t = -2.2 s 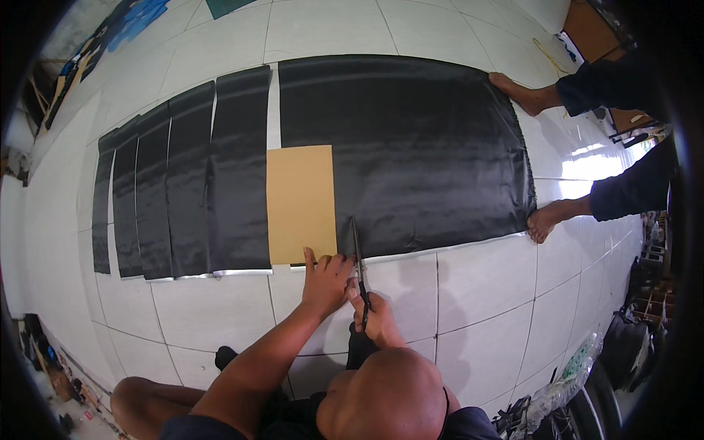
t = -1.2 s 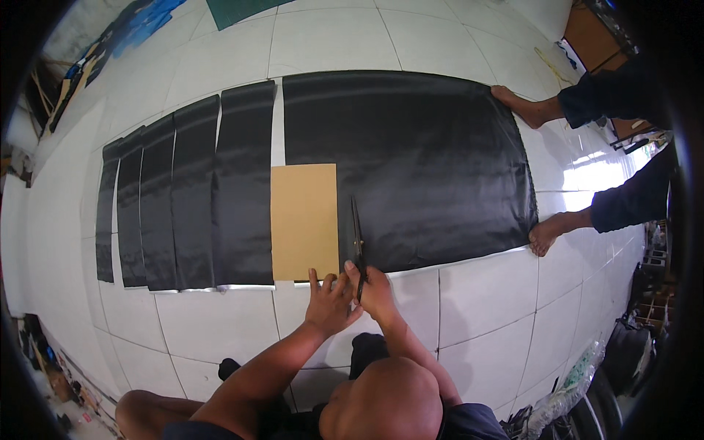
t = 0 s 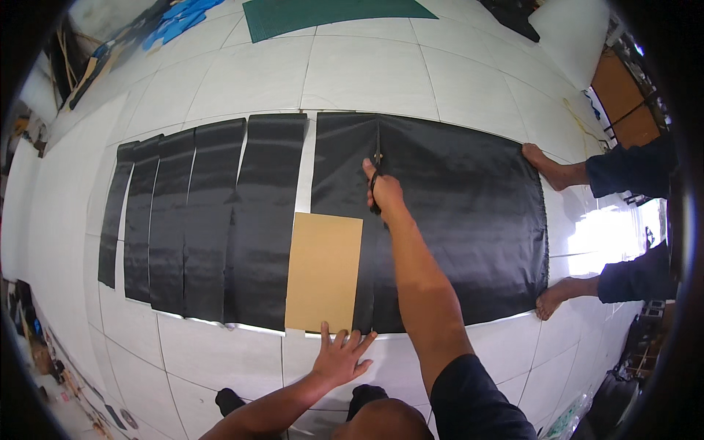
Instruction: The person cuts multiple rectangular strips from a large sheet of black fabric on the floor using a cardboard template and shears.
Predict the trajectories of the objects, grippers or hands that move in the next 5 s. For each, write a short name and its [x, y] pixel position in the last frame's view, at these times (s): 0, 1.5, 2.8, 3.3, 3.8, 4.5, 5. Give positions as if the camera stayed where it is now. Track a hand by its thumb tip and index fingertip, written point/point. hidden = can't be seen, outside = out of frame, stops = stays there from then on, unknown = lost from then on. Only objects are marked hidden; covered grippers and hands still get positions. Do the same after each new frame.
black-handled shears: [377, 168] [487, 266] [440, 280] [449, 282] [432, 378] [424, 366] [426, 358]
tan cardboard template: [324, 272] [415, 241] [404, 272] stops
left hand: [370, 361]/[374, 333] [373, 266]/[366, 250] [408, 353]/[409, 326] [409, 351]/[407, 324] [408, 335]/[410, 321] [414, 332]/[416, 325] [412, 332]/[413, 330]
right hand: [364, 162]/[370, 186] [440, 301]/[453, 294] [421, 310]/[436, 305] [432, 312]/[447, 308] [428, 402]/[427, 407] [416, 383]/[415, 392] [418, 373]/[417, 386]

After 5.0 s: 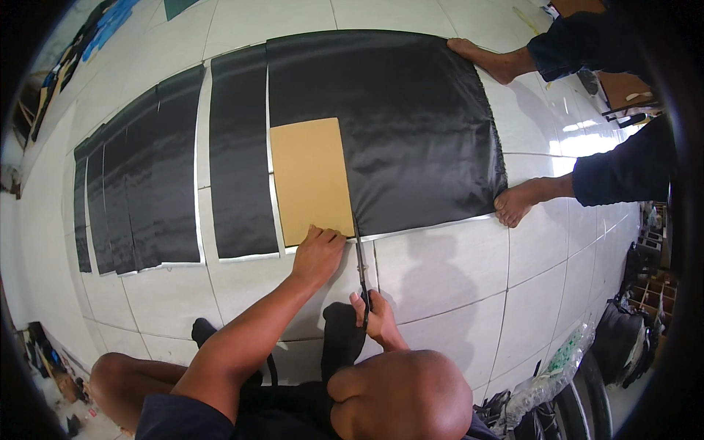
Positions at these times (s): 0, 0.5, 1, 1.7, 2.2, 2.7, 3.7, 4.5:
black-handled shears: [362, 276] [360, 266] [369, 264] [357, 240] [351, 188] [341, 128] [340, 33] [407, 221]
tan cardboard template: [311, 180] [311, 180] [311, 180] [311, 180] [311, 180] [311, 180] [311, 180] [281, 186]
black fabric strip: [240, 152] [240, 152] [240, 152] [240, 152] [240, 152] [240, 152] [240, 152] [219, 153]
black fabric strip: hidden hidden hidden hidden hidden hidden [299, 112] [279, 120]
left hand: [338, 247]/[340, 244] [340, 246]/[340, 242] [351, 271]/[356, 239] [351, 273]/[353, 243] [352, 274]/[352, 244] [353, 275]/[357, 244] [354, 275]/[357, 242] [284, 218]/[262, 198]
right hand: [353, 293]/[360, 310] [350, 284]/[361, 302] [362, 280]/[370, 302] [348, 258]/[358, 280] [338, 201]/[349, 223] [328, 138]/[338, 161] [322, 49]/[334, 67] [394, 257]/[409, 260]

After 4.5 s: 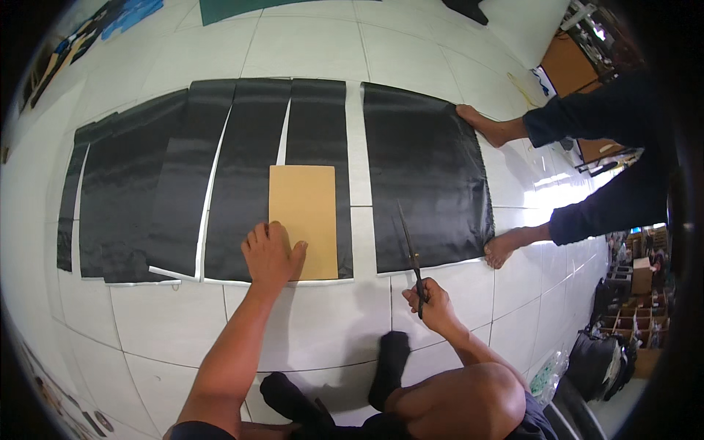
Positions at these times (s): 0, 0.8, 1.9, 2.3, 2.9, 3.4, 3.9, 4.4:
black-handled shears: [415, 262] [425, 235] [434, 220] [430, 220] [432, 296] [421, 310] stops
tan cardboard template: [304, 221] [296, 213] [388, 219] [388, 218] [387, 219] [391, 220] [387, 218] [377, 216]
black fabric strip: [319, 159] [297, 178] stops
left hand: [304, 252]/[285, 230] [278, 222]/[274, 207] [404, 302]/[406, 279] [404, 297]/[400, 268] [400, 293]/[397, 268] [401, 289]/[401, 268] [399, 286]/[396, 268] [410, 272]/[411, 263]
right hand: [404, 292]/[415, 295] [409, 266]/[412, 268] [417, 247]/[424, 244] [415, 247]/[423, 243] [433, 316]/[430, 325] [423, 328]/[418, 341] [415, 328]/[411, 341] [418, 328]/[417, 342]

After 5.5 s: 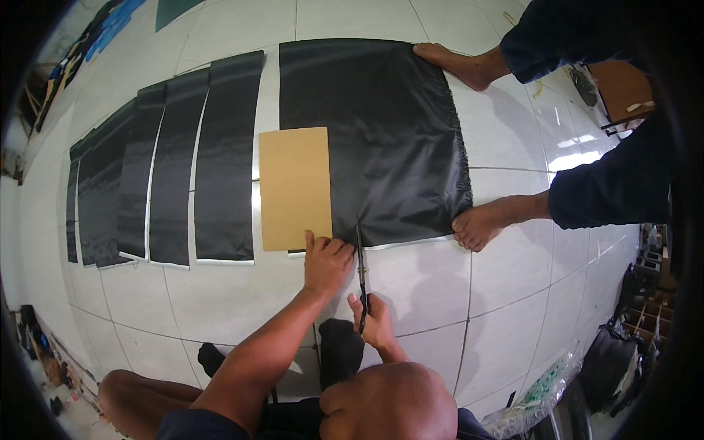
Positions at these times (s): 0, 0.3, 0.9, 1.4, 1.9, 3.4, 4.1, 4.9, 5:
black-handled shears: [362, 277] [361, 265] [360, 218] [352, 167] [347, 110] [407, 174] [473, 191] [463, 182] [469, 183]
tan cardboard template: [295, 189] [295, 189] [295, 189] [295, 189] [295, 189] [308, 172] [403, 202] [376, 195] [380, 195]
left hand: [350, 254]/[350, 249] [349, 255]/[350, 249] [350, 263]/[350, 253] [348, 262]/[351, 252] [350, 266]/[354, 255] [282, 195]/[275, 176] [330, 229]/[308, 210] [168, 238]/[151, 244] [156, 238]/[140, 247]
right hand: [350, 295]/[359, 313] [350, 282]/[359, 300] [347, 231]/[355, 253] [339, 175]/[348, 202] [334, 110]/[341, 135] [393, 213]/[407, 216] [430, 227]/[444, 223] [415, 227]/[428, 216] [417, 231]/[429, 219]

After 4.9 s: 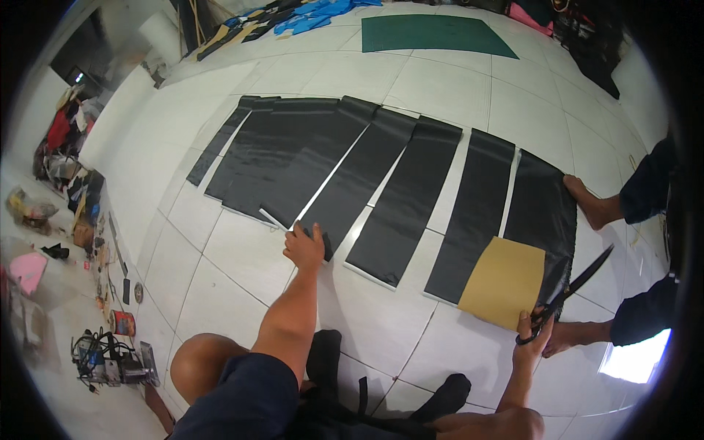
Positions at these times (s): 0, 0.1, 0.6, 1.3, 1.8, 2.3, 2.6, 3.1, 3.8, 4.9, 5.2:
black-handled shears: [567, 294] [570, 296] [555, 288] [553, 285] [578, 287] [539, 302] [543, 299] [538, 298] [541, 310] [492, 367] [496, 366]
tan cardboard template: [504, 283] [506, 284] [490, 286] [486, 283] [522, 256] [507, 282] stops
left hand: [318, 227]/[297, 221] [306, 221]/[283, 217] [280, 223]/[264, 223] [249, 204]/[224, 203] [322, 195]/[312, 184] [473, 339]/[476, 332] [484, 340]/[494, 328] [486, 330]/[496, 320] [487, 331]/[494, 321] [496, 332]/[502, 323] [493, 335]/[501, 325]
right hand: [524, 315]/[535, 311] [523, 319]/[534, 314] [515, 314]/[523, 311] [511, 314]/[522, 309] [544, 302]/[556, 298] [515, 322]/[524, 323] [516, 316]/[527, 319] [511, 316]/[525, 319] [517, 329]/[526, 336] [483, 380]/[474, 393] [486, 377]/[477, 392]

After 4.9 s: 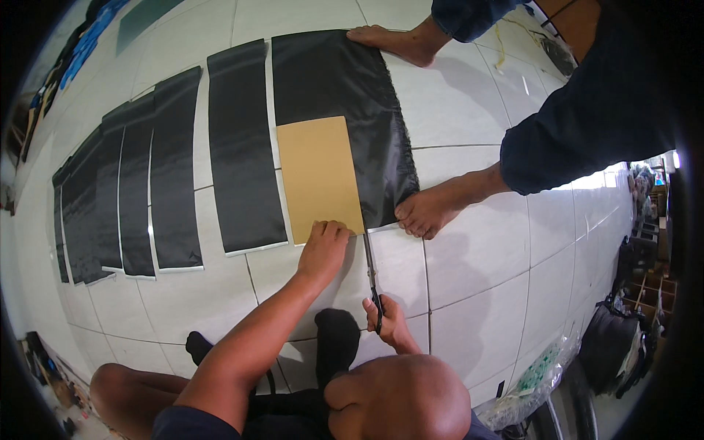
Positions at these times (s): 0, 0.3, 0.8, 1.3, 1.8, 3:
black-handled shears: [372, 278] [375, 275] [374, 263] [369, 218] [357, 154] [316, 97]
left hand: [344, 243]/[346, 230] [343, 248]/[348, 231] [346, 250]/[350, 232] [344, 253]/[350, 232] [346, 256]/[351, 232] [348, 261]/[354, 238]
right hand: [366, 299]/[371, 313] [366, 294]/[373, 310] [366, 282]/[375, 300] [359, 229]/[370, 252] [345, 161]/[357, 184] [316, 133]/[339, 105]

